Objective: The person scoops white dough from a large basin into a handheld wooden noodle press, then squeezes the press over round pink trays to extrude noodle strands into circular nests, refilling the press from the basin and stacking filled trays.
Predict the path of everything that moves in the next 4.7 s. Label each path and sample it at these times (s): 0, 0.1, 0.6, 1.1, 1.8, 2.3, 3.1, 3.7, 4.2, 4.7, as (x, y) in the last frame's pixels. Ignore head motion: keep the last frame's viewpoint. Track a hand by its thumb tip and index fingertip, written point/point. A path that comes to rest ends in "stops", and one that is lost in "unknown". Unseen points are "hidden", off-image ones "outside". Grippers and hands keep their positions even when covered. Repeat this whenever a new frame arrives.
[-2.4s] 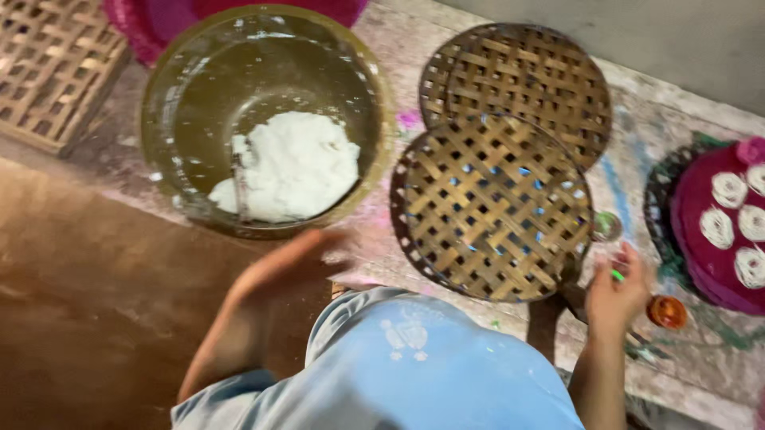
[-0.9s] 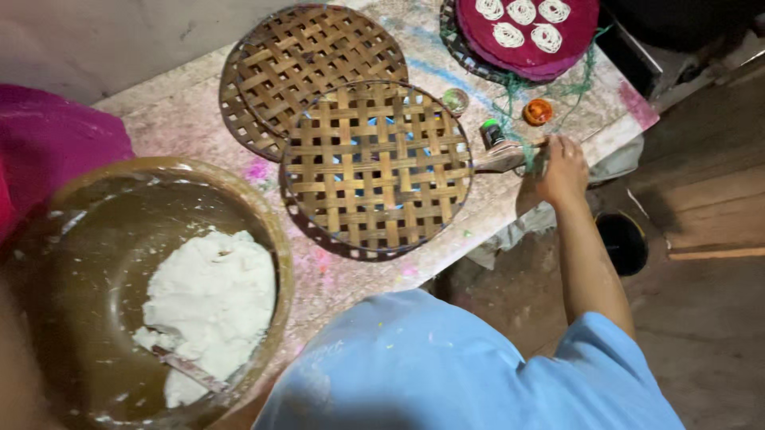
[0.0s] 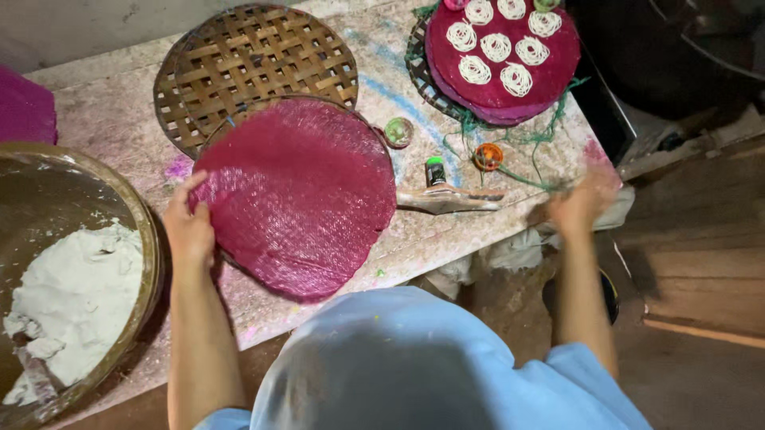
round pink mesh liner: (296, 197) (301, 198) (301, 182) (254, 187) stops
wooden noodle press: (445, 201) (443, 201) (487, 205) (239, 293) outside outside outside outside (11, 307) outside
flat metal dough knife: (36, 368) (36, 368) (36, 368) (36, 368) (36, 368) (46, 365) (27, 340) outside outside outside
left hand: (204, 205)/(201, 172) (214, 214)/(215, 184) (215, 185)/(209, 156) (223, 353)/(232, 279) outside outside outside outside outside outside
right hand: (550, 190)/(576, 164) (491, 202)/(501, 168) (513, 231)/(521, 206) (279, 314)/(275, 269) (44, 307)/(56, 284) (27, 368)/(52, 343) (58, 323)/(33, 336) outside outside (32, 316)/outside

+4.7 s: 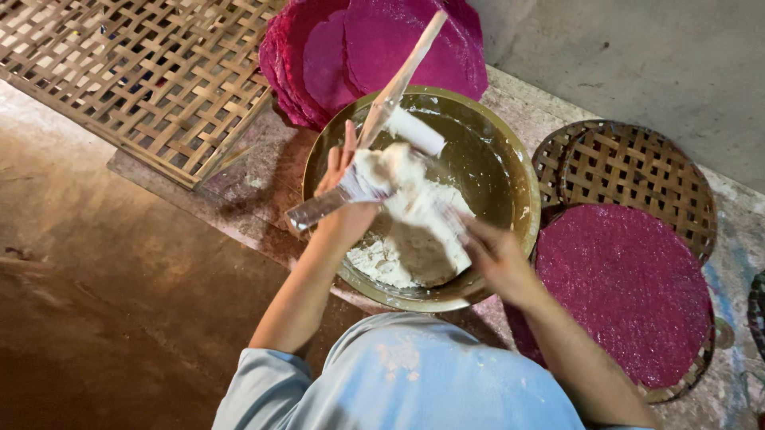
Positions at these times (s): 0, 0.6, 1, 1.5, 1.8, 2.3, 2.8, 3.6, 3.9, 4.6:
wooden noodle press: (371, 161) (403, 196) (382, 194) (387, 194) (362, 174) (370, 154) (366, 153) (630, 346) (681, 355) (637, 334)
flat metal dough knife: (452, 221) (429, 213) (422, 216) (415, 210) (443, 206) (432, 198) (412, 218) (383, 247) stops
left hand: (377, 181)/(372, 142) (401, 216)/(392, 163) (383, 219)/(386, 182) (384, 214)/(390, 172) (373, 197)/(375, 164) (370, 171)/(363, 129) (374, 207)/(378, 188) (613, 368)/(632, 344) (634, 352)/(706, 283) (568, 237)/(577, 250)
right hand: (456, 243)/(446, 211) (454, 231)/(454, 223) (492, 239)/(472, 222) (461, 235)/(450, 214) (463, 226)/(450, 203) (436, 225)/(431, 197) (427, 222)/(418, 184) (680, 429)/(726, 363) outside/(667, 387) (686, 374)/(665, 411)

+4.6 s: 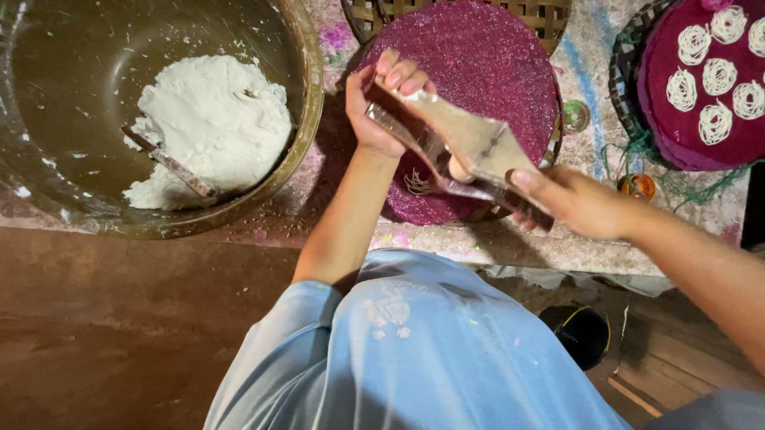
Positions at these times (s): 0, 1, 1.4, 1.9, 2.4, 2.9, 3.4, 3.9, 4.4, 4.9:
round pink mesh liner: (466, 96) (466, 96) (454, 114) (465, 127) stops
wooden noodle press: (466, 149) (461, 121) (507, 110) (465, 151) (445, 134) (445, 120) (447, 98) (445, 104) (428, 65) (433, 48)
left hand: (364, 61)/(377, 74) (397, 105)/(407, 96) (363, 146)/(342, 111) (330, 79)/(393, 56) (318, 48)/(353, 68) (323, 41)/(355, 60) (387, 85)/(417, 104) (309, 20)/(368, 16) outside/(334, 14) outside
right hand: (517, 173)/(516, 214) (514, 151)/(504, 171) (564, 152)/(521, 177) (522, 166)/(498, 209) (489, 148)/(496, 187) (494, 138)/(502, 167) (497, 124)/(491, 143) (496, 111)/(485, 156) (472, 73)/(483, 105) (479, 57)/(493, 82)

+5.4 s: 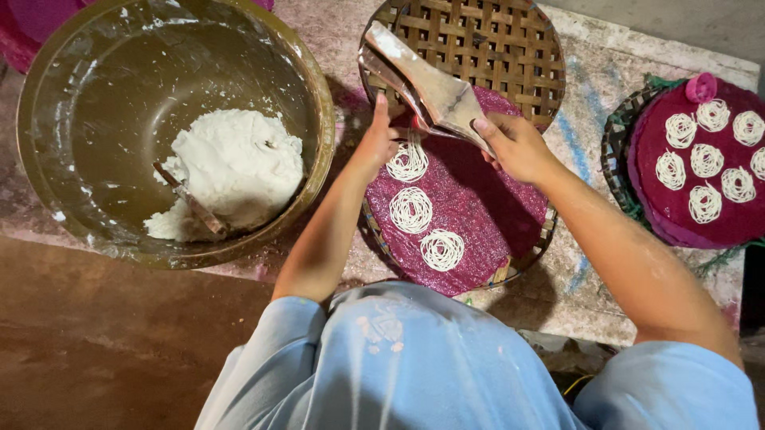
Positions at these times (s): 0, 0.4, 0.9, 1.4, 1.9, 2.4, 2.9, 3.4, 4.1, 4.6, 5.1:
wooden noodle press: (442, 102) (460, 112) (453, 101) (459, 94) (469, 82) (496, 58) (325, 149) (173, 334) (62, 148) (54, 162) (54, 157)
flat metal dough knife: (190, 198) (190, 198) (190, 198) (190, 198) (190, 198) (190, 198) hidden hidden (161, 189) (200, 169) (200, 240)
left hand: (381, 93)/(396, 102) (373, 73)/(396, 53) (362, 18)/(389, 44) (370, 28)/(394, 47) (419, 51)/(444, 73) (439, 95)/(434, 62) (365, 185)/(369, 150) (177, 317)/(203, 278) (102, 175)/(92, 154) (95, 165)/(33, 141) (93, 167)/(33, 139)
right hand: (480, 122)/(483, 147) (505, 132)/(495, 158) (490, 112)/(492, 127) (498, 107)/(510, 133) (515, 100)/(511, 119) (529, 90)/(520, 112) (415, 205)/(437, 147) (236, 330)/(237, 305) (190, 202)/(187, 172) (232, 173)/(222, 166) (235, 255)/(207, 226)

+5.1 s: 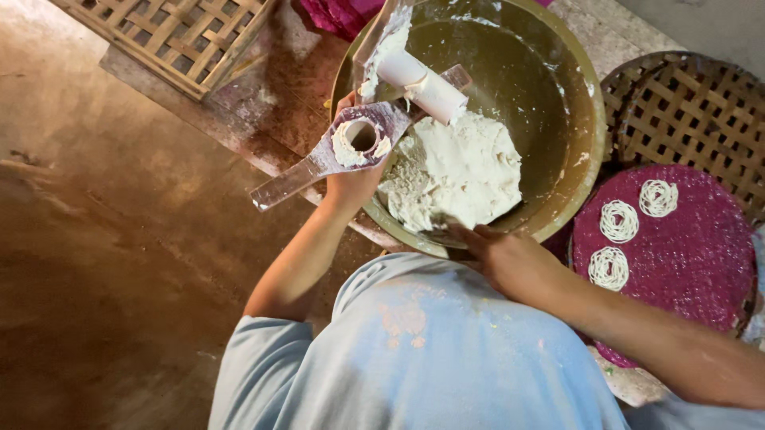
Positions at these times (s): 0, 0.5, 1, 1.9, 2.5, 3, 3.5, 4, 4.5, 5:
round pink mesh liner: (665, 260) (665, 260) (665, 260) (665, 260) (665, 260) (665, 260) (665, 260) (665, 260) (665, 260) (645, 268)
round woven bamboo tray: (667, 265) (667, 265) (667, 265) (667, 265) (667, 265) (667, 265) (667, 265) (667, 265) (667, 265) (644, 274)
wooden noodle press: (373, 117) (458, 153) (430, 97) (473, 135) (458, 138) (417, 86) (474, 127) (480, 219) (489, 186) outside
flat metal dough knife: (445, 233) (525, 170) (487, 127) (501, 151) (479, 164) (466, 148) (464, 201) stops
left hand: (394, 136)/(371, 96) (450, 184)/(459, 120) (431, 128)/(426, 78) (465, 161)/(468, 99) (460, 174)/(475, 125) (416, 120)/(410, 70) (452, 188)/(474, 149) (479, 231)/(490, 200) (478, 211)/(493, 171) (659, 198)/(669, 176)
right hand: (474, 260)/(452, 222) (558, 190)/(551, 179) (530, 183)/(524, 144) (523, 177)/(520, 170) (509, 192)/(508, 177) (484, 174)/(481, 140) (572, 127)/(545, 58) (540, 247)/(552, 229) (536, 279)/(497, 237) (717, 429)/(733, 382)

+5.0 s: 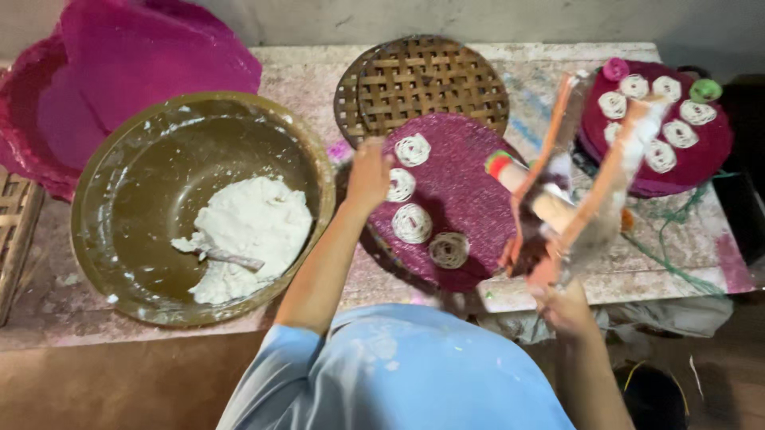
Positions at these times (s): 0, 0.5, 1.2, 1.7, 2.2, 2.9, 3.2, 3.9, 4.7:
round pink mesh liner: (445, 201) (460, 203) (448, 203) (455, 198) stops
round woven bamboo tray: (447, 205) (469, 204) (445, 199) (447, 191) stops
wooden noodle press: (568, 197) (650, 205) (551, 177) (444, 208) (423, 197) (425, 180) (428, 180) (483, 201) (468, 182)
left hand: (391, 152)/(385, 134) (387, 200)/(392, 186) (381, 232)/(366, 218) (333, 159)/(381, 127) (330, 157)/(347, 155) (334, 145)/(355, 143) (382, 187)/(402, 183) (379, 145)/(419, 136) (381, 131)/(401, 141)
right hand: (527, 287)/(527, 242) (619, 284)/(600, 242) (546, 257)/(523, 219) (501, 224)/(474, 268) (474, 204)/(483, 243) (471, 190)/(477, 212) (477, 192)/(477, 213) (528, 209)/(521, 252) (508, 188)/(522, 222)

